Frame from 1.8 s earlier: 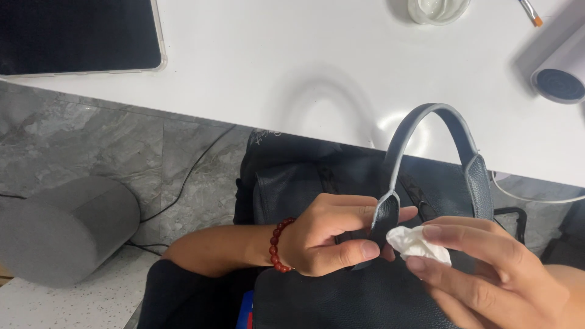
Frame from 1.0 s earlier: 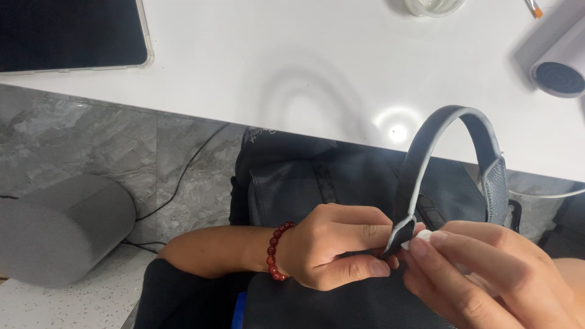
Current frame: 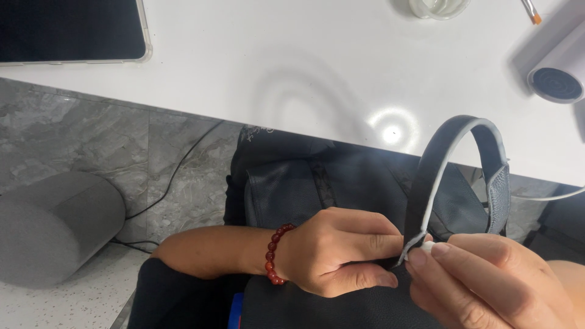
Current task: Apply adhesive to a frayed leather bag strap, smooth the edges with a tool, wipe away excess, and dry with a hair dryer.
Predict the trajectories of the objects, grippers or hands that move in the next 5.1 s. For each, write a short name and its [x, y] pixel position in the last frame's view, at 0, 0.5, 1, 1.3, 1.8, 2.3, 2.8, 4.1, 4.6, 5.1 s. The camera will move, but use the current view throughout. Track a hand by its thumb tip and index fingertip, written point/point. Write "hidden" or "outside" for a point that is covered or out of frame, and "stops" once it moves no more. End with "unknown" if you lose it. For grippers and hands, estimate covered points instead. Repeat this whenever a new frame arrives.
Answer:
dark leather bag with strap handle: [386, 294] [386, 295] [388, 291] [389, 292] [391, 292] [389, 292] [391, 294] [424, 261] [430, 261] [405, 286]
crumpled white tissue: [427, 247] [424, 248] [428, 245] [423, 248] [434, 238] [425, 245] [424, 249] [511, 197] [484, 235] [451, 258]
left hand: [393, 287]/[404, 254] [393, 286]/[413, 249] [394, 280]/[414, 243] [395, 282]/[418, 241] [397, 285]/[409, 247] [395, 286]/[412, 247] [396, 280]/[416, 245] [379, 221]/[401, 224] [390, 234]/[396, 244] [396, 265]/[423, 238]
right hand: [410, 261]/[423, 257] [413, 261]/[419, 259] [409, 267]/[418, 260] [405, 256]/[412, 254] [410, 252]/[424, 248] [411, 261]/[416, 256] [415, 261]/[420, 256] [523, 202]/[528, 187] [479, 235]/[506, 213] [428, 256]/[463, 235]

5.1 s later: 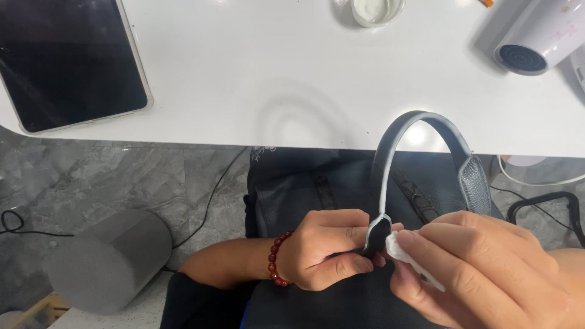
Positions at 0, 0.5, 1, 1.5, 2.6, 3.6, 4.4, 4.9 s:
dark leather bag with strap handle: [379, 283] [379, 286] [377, 286] [377, 287] [376, 289] [408, 259] [417, 256] [427, 251]
crumpled white tissue: [400, 249] [391, 237] [387, 233] [385, 237] [387, 246] [512, 204] outside outside
left hand: [369, 264]/[393, 235] [371, 273]/[391, 244] [370, 275]/[390, 244] [371, 279]/[389, 242] [372, 273]/[390, 243] [356, 228]/[378, 231] [362, 234]/[385, 207] [373, 231]/[389, 197]
right hand: [385, 250]/[404, 226] [383, 253]/[398, 238] [385, 252]/[396, 230] [381, 256]/[394, 238] [385, 261]/[393, 248] [492, 195]/[496, 179] [500, 6]/outside [580, 67]/outside

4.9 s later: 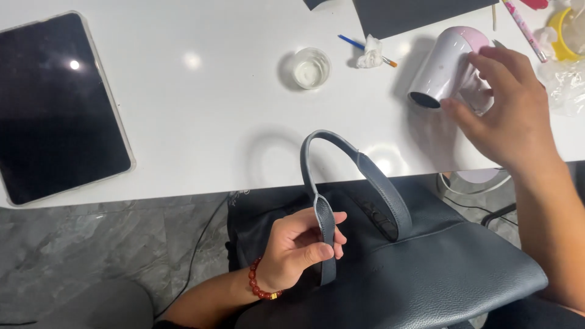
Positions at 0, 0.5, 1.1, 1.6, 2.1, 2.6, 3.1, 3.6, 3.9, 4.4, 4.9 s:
dark leather bag with strap handle: [375, 256] [376, 263] [370, 294] [371, 301] [371, 303] [368, 287] [367, 267] stops
pink and white hair dryer: [452, 64] [487, 77] [387, 214] [361, 231] [350, 235] [346, 222] [331, 195] [333, 175] [367, 142] [343, 148] [341, 129]
left hand: [332, 248]/[342, 218] [346, 240]/[350, 215] [331, 232]/[342, 214] [324, 230]/[338, 216] [320, 232]/[338, 214] [316, 226]/[334, 215] [303, 223]/[317, 225] [282, 161]/[288, 170] [276, 168]/[278, 195] [264, 150]/[272, 165] [279, 151]/[279, 153]
right hand: [453, 100]/[473, 55] [506, 123]/[518, 98] [484, 170]/[478, 164] [441, 210]/[437, 177] [435, 217]/[419, 186] [426, 198]/[417, 172] [409, 164]/[399, 156] [398, 159]/[403, 141] [405, 153]/[447, 131] [405, 143]/[409, 126] [406, 132]/[407, 109]

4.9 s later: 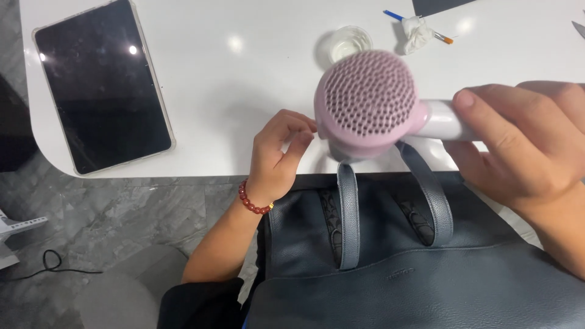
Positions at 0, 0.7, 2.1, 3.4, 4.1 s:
pink and white hair dryer: [372, 107] [373, 113] [347, 185] [324, 176] [358, 119]
left hand: [311, 131]/[311, 133] [324, 157]/[316, 148] [295, 136]/[299, 127] [297, 144]/[300, 138] [282, 156]/[297, 130]
right hand: [454, 118]/[457, 91] [454, 121]/[456, 96] [443, 165]/[418, 145] [417, 157]/[394, 137] [450, 130]/[443, 108]

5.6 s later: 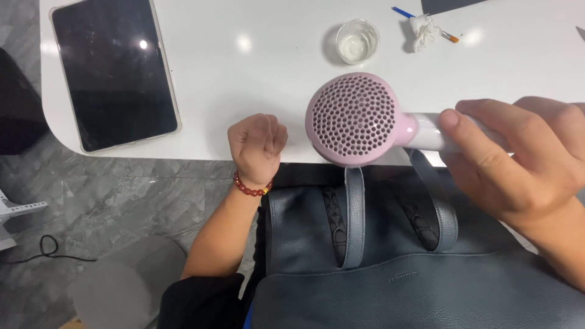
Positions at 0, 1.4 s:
pink and white hair dryer: [360, 121] [416, 162]
left hand: [260, 119]/[261, 151] [359, 225]/[366, 214]
right hand: [458, 137]/[449, 117] [465, 165]/[484, 143]

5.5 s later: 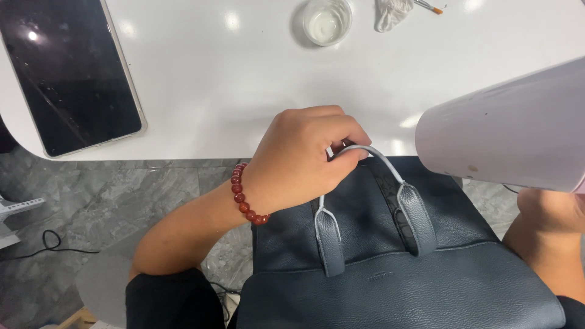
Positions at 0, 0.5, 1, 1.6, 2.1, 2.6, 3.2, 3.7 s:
dark leather bag with strap handle: [379, 256] [379, 257] [386, 305] [371, 264] stops
pink and white hair dryer: hidden hidden [401, 235] [332, 189] [289, 241] [347, 139] [338, 170] [353, 153]
left hand: [364, 152]/[360, 148] [363, 156]/[366, 145] [357, 131]/[368, 131] [268, 105]/[272, 107] [272, 50]/[270, 37] [235, 81]/[245, 114] [244, 184]/[240, 197] [277, 195]/[277, 192]

